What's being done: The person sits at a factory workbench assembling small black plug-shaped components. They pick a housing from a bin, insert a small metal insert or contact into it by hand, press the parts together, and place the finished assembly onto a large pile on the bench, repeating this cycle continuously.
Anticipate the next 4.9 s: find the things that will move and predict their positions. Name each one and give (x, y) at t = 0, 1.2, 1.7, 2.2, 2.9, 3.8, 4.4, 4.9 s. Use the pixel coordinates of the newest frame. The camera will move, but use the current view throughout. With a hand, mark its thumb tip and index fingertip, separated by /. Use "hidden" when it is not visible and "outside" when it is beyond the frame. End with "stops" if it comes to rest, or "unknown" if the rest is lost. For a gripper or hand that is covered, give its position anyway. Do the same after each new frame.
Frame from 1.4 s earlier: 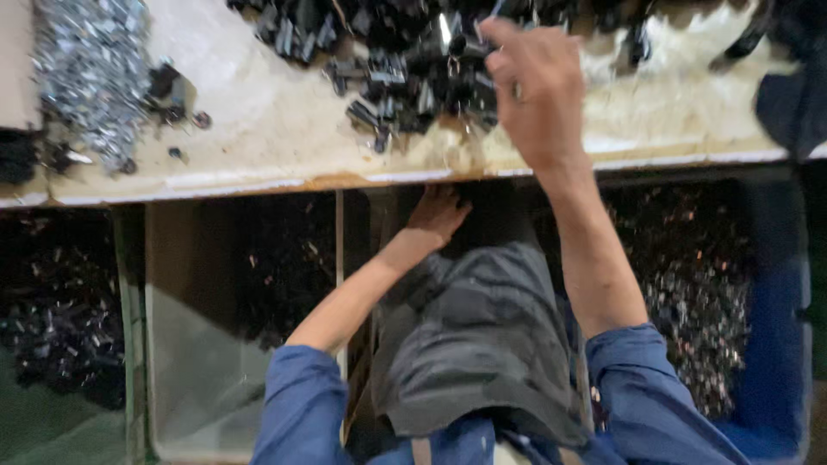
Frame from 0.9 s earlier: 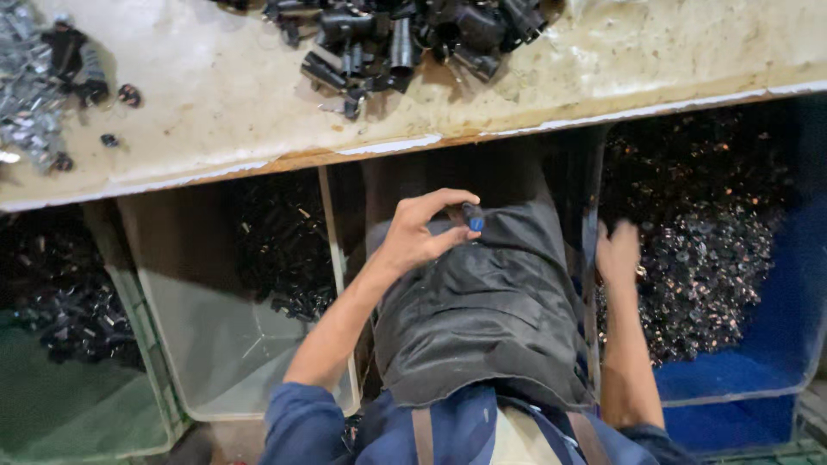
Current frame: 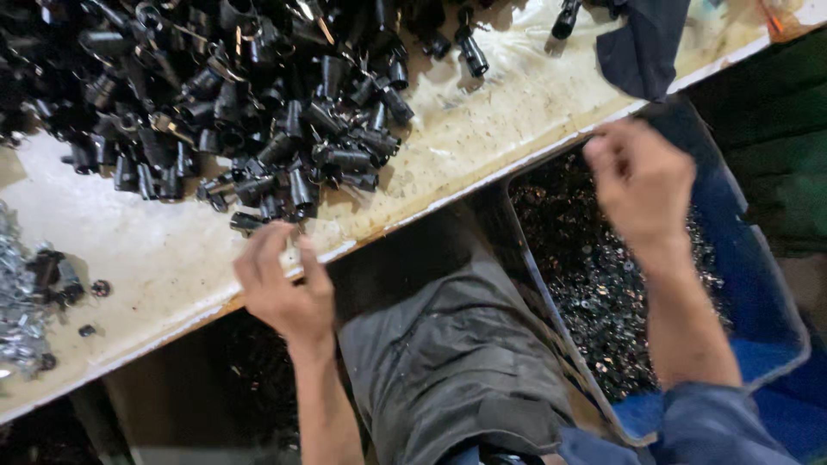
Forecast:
black cylindrical lock housing: hidden hidden (414, 159) (426, 344) (426, 314) (411, 302) (429, 295) (416, 299)
left hand: (321, 232)/(304, 222) (397, 161)/(412, 131) (412, 187)/(412, 168) (448, 350)/(438, 323) (450, 331)/(448, 303) (431, 302)/(428, 287) (449, 298)/(443, 282) (437, 301)/(430, 286)
right hand: (603, 142)/(609, 136) (530, 260)/(540, 244) outside unknown

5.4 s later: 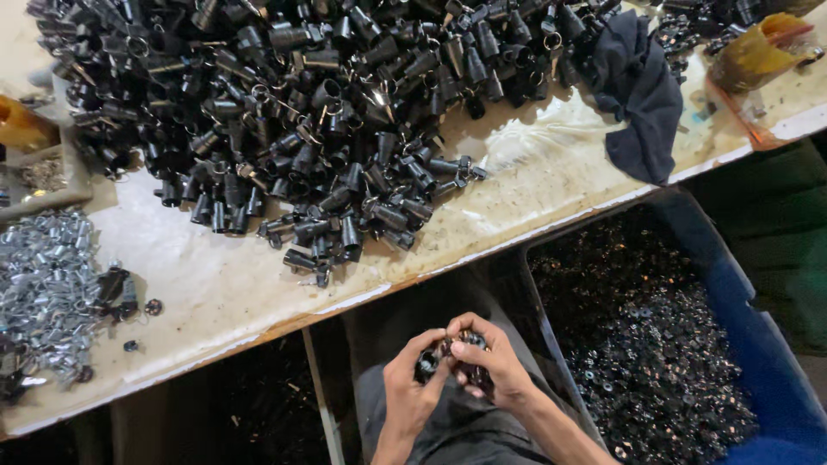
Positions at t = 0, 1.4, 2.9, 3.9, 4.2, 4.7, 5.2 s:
black cylindrical lock housing: (428, 364) (426, 387) hidden hidden hidden hidden hidden
handful of small black and metal inserts: (474, 362) (461, 379) (472, 363) (485, 342) (473, 370) (476, 369) (462, 372)
black cylindrical lock housing: hidden hidden (320, 263) (407, 352) (399, 358) (438, 366) (424, 363)
left hand: (452, 358)/(441, 333) (437, 387)/(426, 345) (347, 274)/(331, 247) (416, 374)/(407, 343) (409, 365)/(407, 344) (441, 374)/(439, 341) (430, 370)/(415, 335)
right hand: (456, 344)/(454, 336) (434, 374)/(437, 370) (465, 347)/(446, 325) (479, 325)/(469, 316) (450, 355)/(449, 351) (443, 365)/(448, 353) (427, 363)/(429, 359)

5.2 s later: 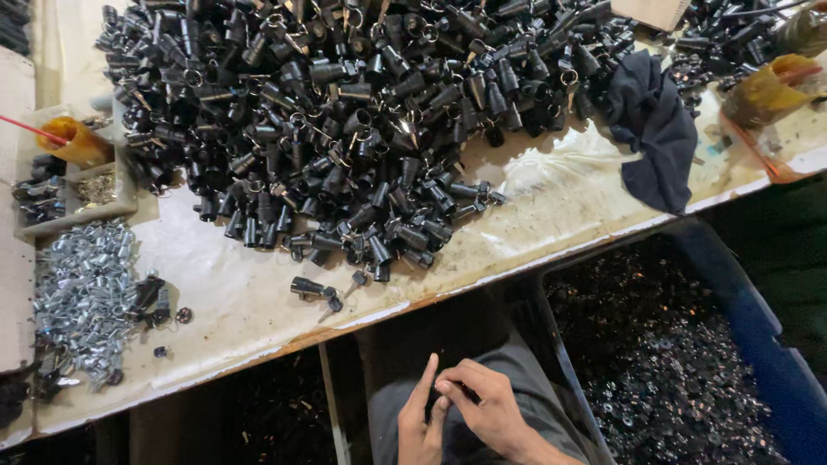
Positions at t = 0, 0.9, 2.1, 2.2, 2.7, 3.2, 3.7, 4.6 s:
handful of small black and metal inserts: (479, 396) (455, 400) (475, 385) (484, 381) (490, 378) (491, 356) (474, 378) hidden
black cylindrical lock housing: (440, 385) (415, 379) hidden hidden hidden hidden hidden hidden
black cylindrical lock housing: (306, 287) (306, 287) (319, 289) (322, 302) (280, 331) (435, 377) (434, 383) hidden
left hand: (445, 393)/(431, 357) (398, 361)/(412, 371) (328, 305)/(335, 274) (326, 306)/(324, 285) (304, 326)/(282, 312) (452, 378)/(443, 356) (440, 386)/(434, 346) (425, 377)/(418, 348)
right hand: (443, 386)/(444, 382) (433, 391)/(435, 377) (455, 364)/(441, 351) (467, 353)/(455, 345) (474, 352)/(465, 339) (489, 331)/(477, 323) (441, 376)/(442, 370) (413, 365)/(418, 364)

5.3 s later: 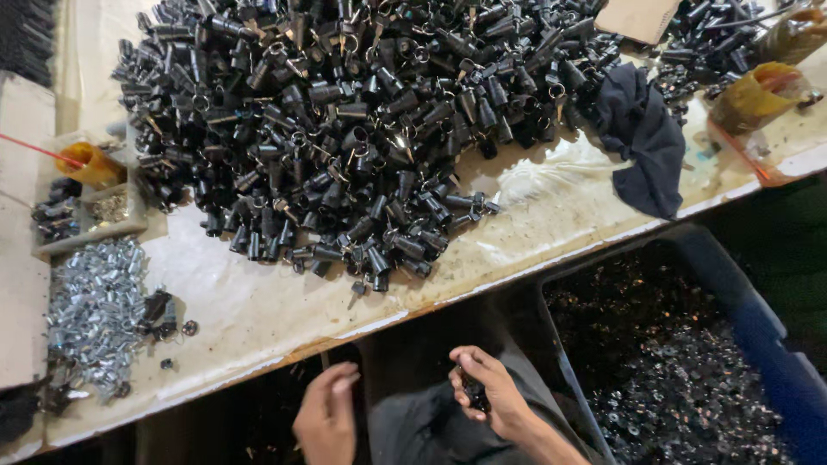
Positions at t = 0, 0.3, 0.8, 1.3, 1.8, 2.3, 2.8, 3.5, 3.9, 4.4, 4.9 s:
handful of small black and metal inserts: (474, 390) (480, 400) (483, 389) (487, 388) (483, 403) (476, 392) (481, 402) (503, 367) (494, 396) (478, 403) (461, 388)
black cylindrical lock housing: (376, 258) (379, 257) (392, 363) (405, 386) (449, 397) hidden hidden hidden hidden hidden hidden
black cylindrical lock housing: hidden hidden (370, 294) (370, 294) (370, 294) (370, 294) (368, 296) (429, 403) (425, 385) (438, 408) (432, 397)
left hand: (343, 371)/(342, 361) (396, 278)/(388, 248) (421, 358)/(386, 342) (425, 395)/(417, 372) (459, 404)/(454, 362) (380, 406)/(391, 405) (400, 312)/(376, 286) (470, 422)/(458, 392) (441, 385)/(431, 363) (449, 406)/(440, 372) (442, 392)/(432, 356)
right hand: (456, 346)/(442, 346) (460, 360)/(448, 352) (464, 354)/(453, 346) (474, 371)/(465, 357) (459, 394)/(461, 383) (461, 362)/(447, 362) (458, 366)/(442, 365) (484, 337)/(476, 322) (473, 367)/(470, 351) (443, 404)/(445, 397) (429, 379)/(435, 377)

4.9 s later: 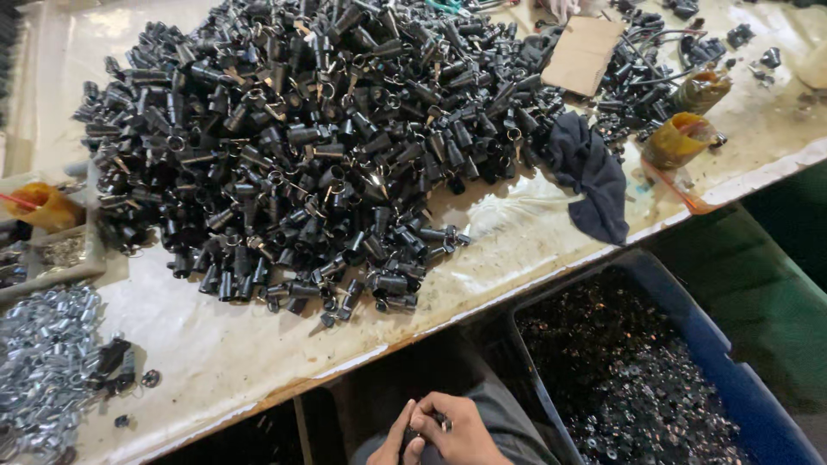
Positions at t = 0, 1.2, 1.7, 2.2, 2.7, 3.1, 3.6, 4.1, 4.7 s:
handful of small black and metal inserts: (442, 422) (459, 426) (471, 416) (467, 421) (454, 436) (456, 424) (457, 429) (456, 428) (470, 425)
black cylindrical lock housing: (351, 294) (338, 336) (345, 340) (381, 389) (419, 437) hidden hidden hidden hidden
black cylindrical lock housing: (305, 288) (305, 288) (305, 288) (305, 288) (305, 288) (305, 288) (300, 304) (277, 317) (404, 437)
left hand: (422, 430)/(410, 393) (357, 333)/(333, 313) (360, 336)/(342, 318) (387, 395)/(384, 369) (427, 443)/(422, 397) (322, 441)/(328, 444) (324, 331)/(315, 305) (287, 327)/(268, 314) (423, 448)/(412, 411)
right hand: (409, 416)/(416, 413) (437, 389)/(424, 383) (458, 384)/(444, 376) (458, 391)/(443, 384) (428, 428)/(427, 424) (447, 393)/(428, 394) (430, 400)/(422, 407) (434, 421)/(429, 412) (440, 431)/(444, 419)

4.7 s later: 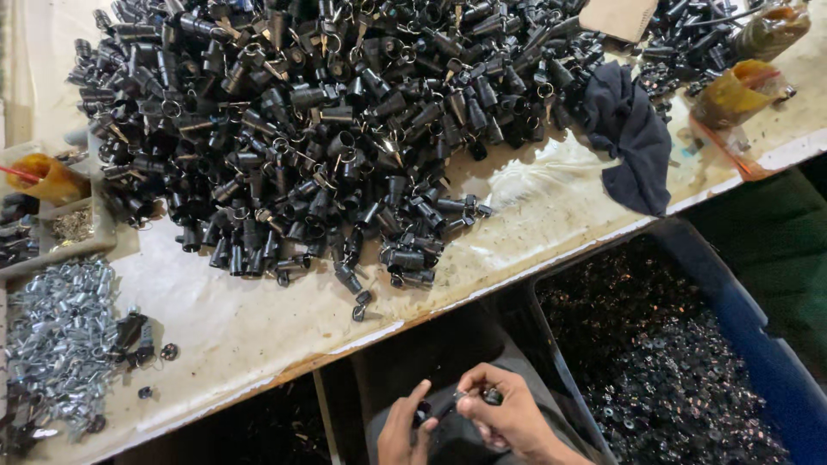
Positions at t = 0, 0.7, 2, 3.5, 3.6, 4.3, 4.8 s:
handful of small black and metal inserts: (488, 398) (466, 408) (496, 397) (469, 401) (472, 377) (477, 402) (489, 396)
black cylindrical lock housing: (293, 264) (293, 264) (306, 277) hidden hidden hidden hidden
black lock housing with keys: (349, 278) (349, 278) (349, 278) (349, 278) (349, 278) (385, 281) (301, 296)
left hand: (440, 417)/(429, 382) (370, 418)/(381, 419) (313, 288)/(297, 272) (378, 391)/(369, 368) (339, 390)/(332, 371) (394, 276)/(384, 257) (328, 302)/(313, 276)
right hand: (458, 403)/(461, 391) (447, 382)/(437, 376) (476, 366)/(467, 362) (445, 376)/(434, 377) (457, 367)/(445, 358) (454, 374)/(444, 367) (466, 362)/(460, 352)

